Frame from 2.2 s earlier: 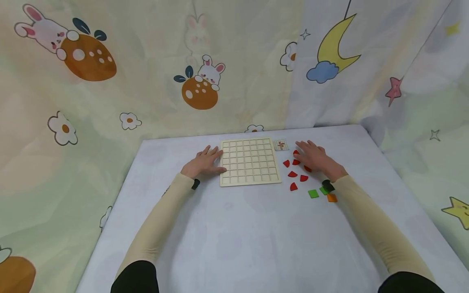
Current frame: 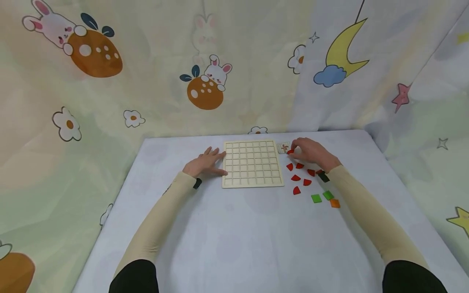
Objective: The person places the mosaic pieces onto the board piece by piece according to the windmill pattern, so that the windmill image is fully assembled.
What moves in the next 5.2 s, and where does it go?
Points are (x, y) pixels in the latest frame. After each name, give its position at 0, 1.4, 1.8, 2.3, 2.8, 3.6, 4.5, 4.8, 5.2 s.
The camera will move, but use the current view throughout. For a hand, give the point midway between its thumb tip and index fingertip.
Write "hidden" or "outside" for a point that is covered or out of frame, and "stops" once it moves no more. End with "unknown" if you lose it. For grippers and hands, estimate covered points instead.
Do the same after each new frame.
red quarter-circle mosaic piece: (290, 151) (249, 149) stops
right hand: (293, 155) (252, 150) (252, 150) (254, 150) (264, 153) (293, 158) (291, 168) stops

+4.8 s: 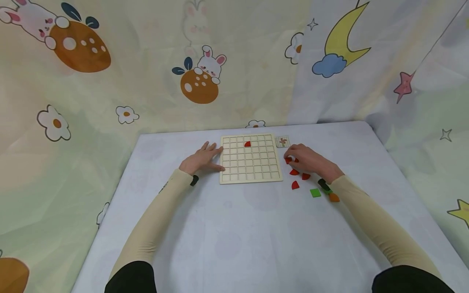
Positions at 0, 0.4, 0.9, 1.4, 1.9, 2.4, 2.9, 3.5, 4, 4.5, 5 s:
red quarter-circle mosaic piece: (288, 160) (288, 160) (287, 159) (279, 155) (266, 153) (251, 152) stops
right hand: (289, 163) (289, 162) (290, 161) (280, 158) (268, 156) (254, 153) (250, 150) (251, 152) (250, 151) (250, 151) (253, 149)

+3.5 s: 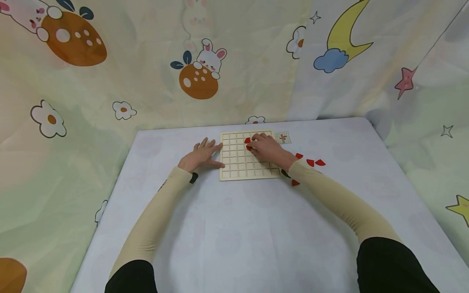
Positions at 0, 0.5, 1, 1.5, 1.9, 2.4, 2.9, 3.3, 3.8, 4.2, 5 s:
right hand: (251, 149) (250, 148) (250, 148) (253, 145) (259, 143) (284, 140) (305, 149) (312, 155) stops

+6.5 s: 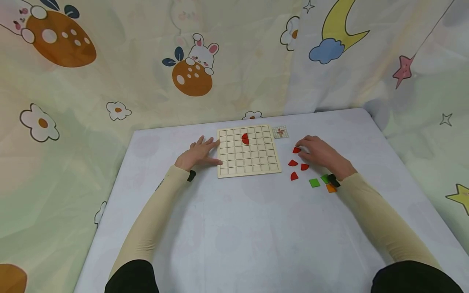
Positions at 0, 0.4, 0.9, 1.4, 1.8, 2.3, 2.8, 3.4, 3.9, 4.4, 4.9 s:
red quarter-circle mosaic piece: (296, 150) (297, 149) (294, 147) (268, 146) (251, 147) (246, 148) stops
right hand: (301, 153) (298, 153) (296, 150) (270, 149) (252, 149) (246, 150) (246, 149) (246, 149) (246, 149) (249, 151) (265, 150)

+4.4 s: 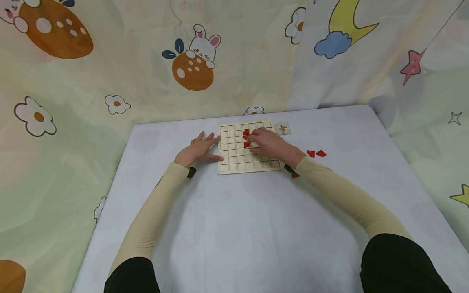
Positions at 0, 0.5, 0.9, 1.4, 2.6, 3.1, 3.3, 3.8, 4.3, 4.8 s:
red quarter-circle mosaic piece: (311, 153) (311, 153) (311, 153) (311, 153) (310, 154) (310, 152) (309, 152) (304, 150) (292, 146) (278, 144)
right hand: (251, 148) (267, 147) (290, 149) (317, 152) (315, 156) (315, 155) (314, 154) (308, 152) (295, 149) (281, 146)

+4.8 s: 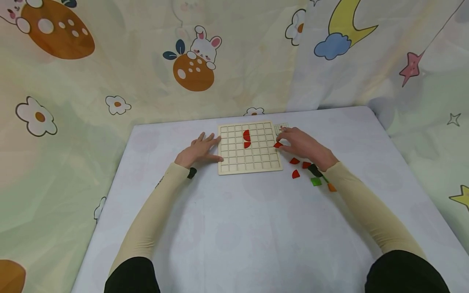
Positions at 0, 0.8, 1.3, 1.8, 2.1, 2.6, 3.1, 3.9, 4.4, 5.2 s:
red quarter-circle mosaic piece: (278, 145) (249, 144) (241, 145) stops
right hand: (281, 147) (251, 146) (242, 146) (242, 146) (242, 146) (244, 145) (262, 145) (291, 155) (298, 163) (300, 155)

